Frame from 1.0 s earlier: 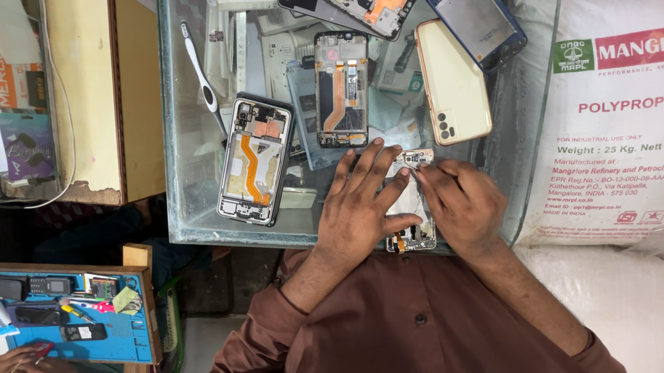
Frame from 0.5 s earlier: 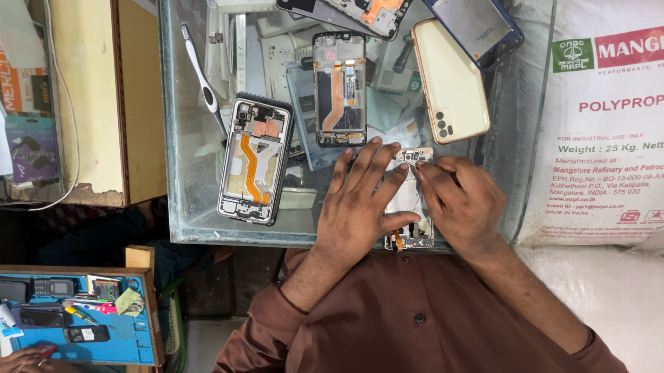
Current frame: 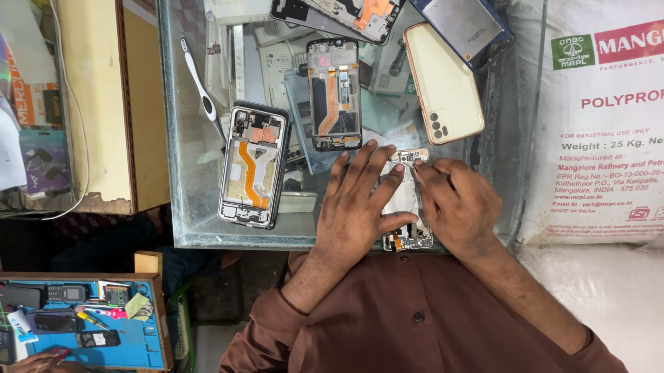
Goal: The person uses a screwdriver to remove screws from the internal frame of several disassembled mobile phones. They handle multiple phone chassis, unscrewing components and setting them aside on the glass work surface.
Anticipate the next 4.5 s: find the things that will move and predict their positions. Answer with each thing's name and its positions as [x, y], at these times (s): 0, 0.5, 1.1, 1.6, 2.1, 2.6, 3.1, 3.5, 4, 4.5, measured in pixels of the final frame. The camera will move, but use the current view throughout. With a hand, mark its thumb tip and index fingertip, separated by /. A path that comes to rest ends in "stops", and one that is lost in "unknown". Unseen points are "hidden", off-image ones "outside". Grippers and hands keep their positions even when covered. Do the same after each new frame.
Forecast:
small yellow-handled screwdriver: [413, 169] [409, 166] [412, 169] [415, 172] [412, 168] [412, 168] [436, 158] [421, 160] [418, 172] [413, 170]
left hand: [416, 220]/[399, 169] [418, 221]/[396, 167] [413, 207]/[395, 171] [415, 209]/[395, 167] stops
right hand: [419, 177]/[421, 167] [415, 172]/[422, 168] [427, 178]/[419, 166] [423, 177]/[422, 169] [422, 177]/[421, 168] [420, 177]/[424, 168] [437, 163]/[437, 148] [427, 170]/[424, 152] [420, 177]/[422, 170] [423, 178]/[422, 168]

